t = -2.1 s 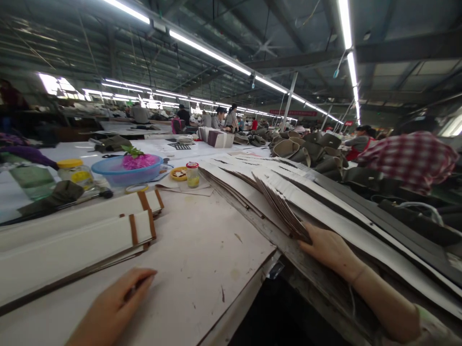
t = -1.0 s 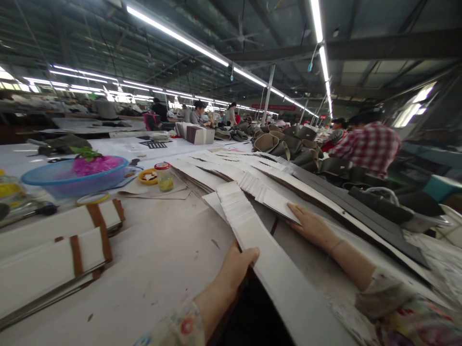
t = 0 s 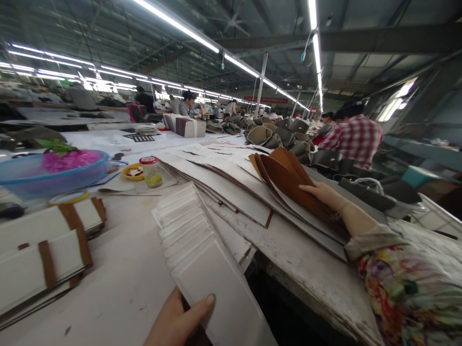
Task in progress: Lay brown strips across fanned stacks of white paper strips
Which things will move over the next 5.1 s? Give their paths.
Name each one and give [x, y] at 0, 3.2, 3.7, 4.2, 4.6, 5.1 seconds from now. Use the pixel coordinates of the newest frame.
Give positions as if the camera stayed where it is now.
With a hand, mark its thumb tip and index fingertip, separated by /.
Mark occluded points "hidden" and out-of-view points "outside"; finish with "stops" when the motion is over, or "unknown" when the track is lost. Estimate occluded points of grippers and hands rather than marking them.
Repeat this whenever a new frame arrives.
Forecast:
fanned stack of white strips with brown backing: [209, 274] hidden hidden outside outside outside
second fanned stack of white strips with brown backing: [303, 197] hidden hidden [206, 227] stops

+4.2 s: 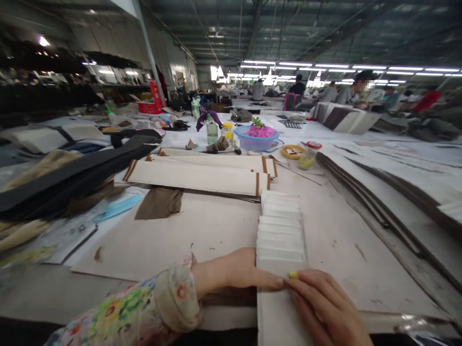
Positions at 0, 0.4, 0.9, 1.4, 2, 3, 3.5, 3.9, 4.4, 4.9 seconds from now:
fanned stack of white strips with brown backing: [282, 269] [279, 270] [278, 272] [278, 272] [278, 272] [282, 271] [283, 273] [281, 274] [281, 276] [281, 280]
left hand: [283, 284]/[287, 266] [263, 262]/[251, 253] [259, 253]/[252, 257] [260, 252]/[253, 257] [257, 244]/[248, 251] [265, 247]/[260, 253] [277, 262]/[267, 263] [285, 261]/[289, 242] [281, 262]/[296, 261] [281, 260]/[293, 259]
right hand: [297, 297]/[287, 283] [292, 286]/[281, 278] [292, 287]/[280, 278] [292, 286]/[281, 278] [292, 285]/[282, 279] [294, 286]/[284, 280] [292, 286]/[283, 282] [294, 289]/[285, 280] [297, 290]/[287, 286] [295, 293]/[286, 289]

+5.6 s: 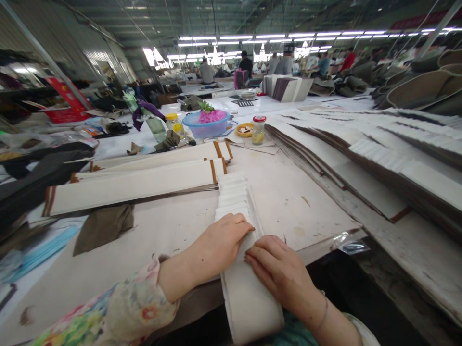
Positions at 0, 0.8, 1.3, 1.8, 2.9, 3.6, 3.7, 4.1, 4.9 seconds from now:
left hand: [241, 236]/[255, 234] [243, 242]/[249, 241] [235, 245]/[236, 233] [237, 246]/[232, 246] [215, 262]/[226, 245] [216, 230]/[211, 240] [218, 232]/[211, 239] [225, 230]/[219, 236] [238, 229]/[246, 221]
right hand: [251, 260]/[248, 261] [255, 242]/[248, 218] [249, 243]/[239, 231] [241, 243]/[238, 246] [238, 250]/[223, 248] [229, 261]/[223, 245] [229, 261]/[223, 245] [231, 260]/[226, 245] [231, 258]/[228, 250]

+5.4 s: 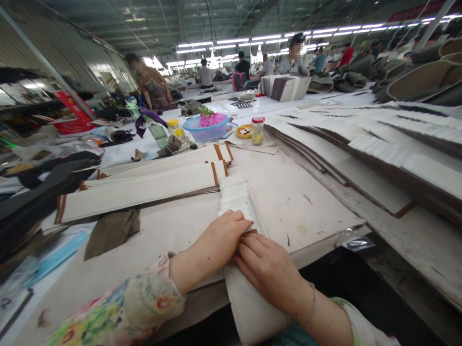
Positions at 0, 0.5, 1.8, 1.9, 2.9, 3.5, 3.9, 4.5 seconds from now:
left hand: [245, 232]/[252, 232] [245, 234]/[250, 239] [231, 248]/[231, 231] [230, 249]/[229, 232] [214, 258]/[224, 241] [221, 223]/[216, 230] [222, 211]/[223, 220] [241, 226]/[251, 216]
right hand: [238, 259]/[234, 255] [246, 248]/[243, 241] [239, 243]/[233, 233] [239, 242]/[230, 232] [237, 248]/[233, 238] [241, 244]/[239, 235] stops

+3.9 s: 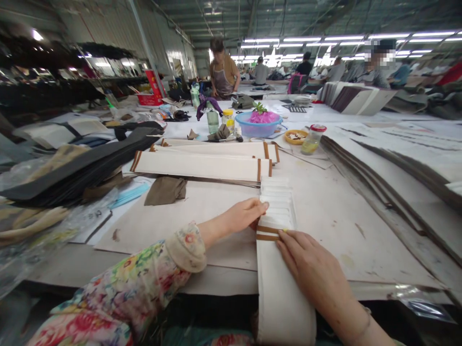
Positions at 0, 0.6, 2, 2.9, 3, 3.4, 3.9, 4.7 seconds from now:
left hand: [269, 206]/[265, 216] [278, 228]/[290, 222] [277, 234]/[280, 229] [263, 233]/[264, 224] [262, 235]/[263, 224] [261, 236]/[263, 232] [249, 244]/[258, 235] [265, 215]/[258, 217]
right hand: [282, 246]/[278, 236] [283, 245]/[278, 237] [282, 237]/[283, 222] [274, 237]/[272, 229] [274, 237]/[268, 226] [271, 238]/[263, 231] [273, 241]/[264, 232] [275, 239]/[270, 231]

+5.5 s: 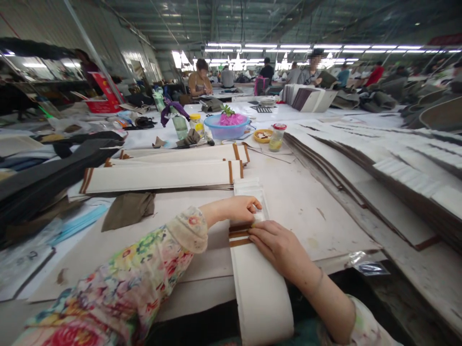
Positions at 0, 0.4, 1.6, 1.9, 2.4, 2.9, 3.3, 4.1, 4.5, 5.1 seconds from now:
left hand: [250, 221]/[261, 212] [251, 224]/[259, 224] [252, 229]/[257, 229] [238, 228]/[243, 222] [240, 227]/[243, 232] [234, 232]/[238, 231] [220, 240]/[237, 234] [244, 252]/[237, 219] [244, 253]/[239, 223] [246, 253]/[246, 230]
right hand: [253, 239]/[247, 236] [256, 244]/[247, 237] [253, 236]/[254, 241] [251, 231]/[250, 221] [248, 232]/[246, 231] [247, 234]/[237, 230] [249, 235]/[242, 233] [258, 214]/[259, 225] [257, 215]/[265, 231] [256, 216]/[260, 226]

